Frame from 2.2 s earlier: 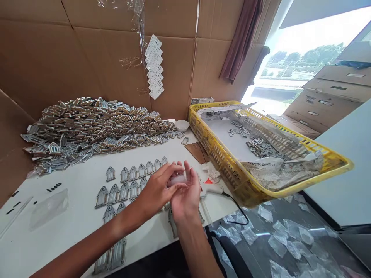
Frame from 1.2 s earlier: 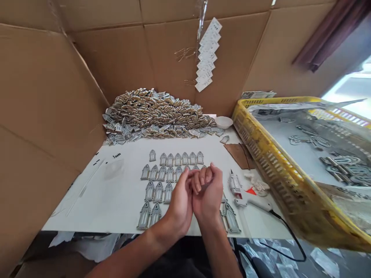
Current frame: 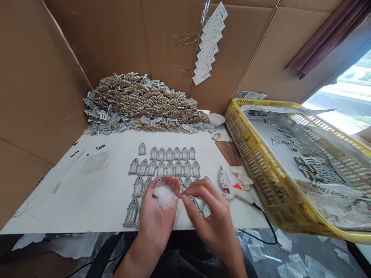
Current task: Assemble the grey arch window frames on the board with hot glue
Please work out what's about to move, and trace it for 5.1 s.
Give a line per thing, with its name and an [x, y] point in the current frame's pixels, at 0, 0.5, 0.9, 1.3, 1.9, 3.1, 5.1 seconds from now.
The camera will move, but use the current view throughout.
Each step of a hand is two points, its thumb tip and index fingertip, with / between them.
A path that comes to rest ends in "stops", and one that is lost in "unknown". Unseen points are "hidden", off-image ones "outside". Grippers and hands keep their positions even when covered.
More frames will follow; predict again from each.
stack of translucent white plastic panes: [164, 195] [165, 192] [170, 195] [178, 191] [179, 193] [174, 195] hidden
left hand: [159, 180]/[162, 177] [164, 181]/[166, 184] [168, 182]/[175, 174] [162, 181]/[174, 179] [179, 181]/[179, 178] [173, 179]/[177, 177] unknown
right hand: [187, 197]/[185, 197] [171, 200]/[168, 194] [172, 200]/[172, 190] [179, 195]/[179, 190] [178, 194]/[175, 188] [171, 205]/[171, 191] [300, 147]/[304, 141]

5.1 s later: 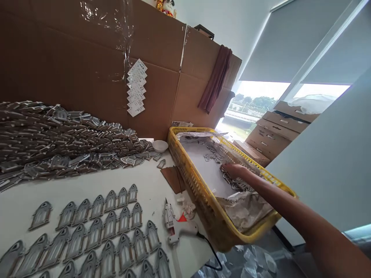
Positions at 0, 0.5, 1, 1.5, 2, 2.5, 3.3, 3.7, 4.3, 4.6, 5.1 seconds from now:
bunch of large grey arch frames: hidden [228, 172] [168, 217] outside outside outside outside outside outside outside outside
right hand: [220, 167]/[220, 161] [219, 164]/[220, 159] [176, 205]/[163, 209] outside outside unknown

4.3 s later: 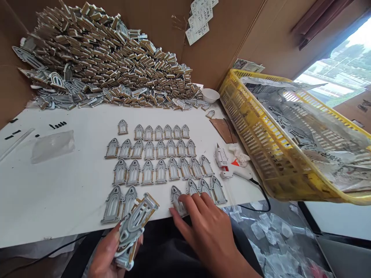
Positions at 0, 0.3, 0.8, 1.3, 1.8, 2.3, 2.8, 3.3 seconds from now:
bunch of large grey arch frames: [135, 230] [140, 229] [145, 243] [120, 238] [125, 238] [132, 261] [118, 261] [112, 253]
large grey arch window frame: hidden hidden hidden [168, 207] [161, 202] [156, 200] stops
large grey arch window frame: hidden hidden hidden hidden hidden [139, 246] [149, 206] [143, 206]
left hand: [121, 228]/[131, 230] [126, 226]/[134, 225] [134, 235]/[148, 232] [113, 229]/[121, 255] [116, 233]/[130, 235] [121, 255]/[133, 239] [110, 246]/[119, 238] [108, 244]/[114, 237]
right hand: [176, 209]/[181, 207] [176, 197]/[184, 202] [176, 225]/[163, 214] [187, 219]/[175, 211] [171, 232]/[156, 215] [165, 254]/[145, 241] [164, 214]/[159, 207] [147, 229]/[142, 222]

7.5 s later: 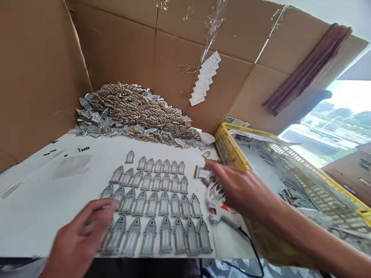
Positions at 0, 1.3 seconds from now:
bunch of small grey arch frames: [211, 185] outside
left hand: [112, 201]/[110, 202] outside/[109, 271]
right hand: [219, 179]/[207, 170] outside

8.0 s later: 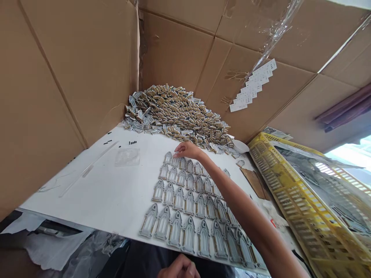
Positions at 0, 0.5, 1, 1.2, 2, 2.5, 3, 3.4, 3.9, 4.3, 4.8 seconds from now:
stack of translucent white plastic panes: hidden hidden outside outside outside outside [227, 276] [225, 240] [231, 231] [231, 230] [224, 232]
right hand: [173, 153]/[173, 151] [173, 152]/[174, 149] [224, 234]/[218, 220] outside outside outside outside/[219, 262] [224, 246]/[221, 240] [225, 244]/[221, 219] [225, 241]/[219, 213] [221, 240]/[214, 220]

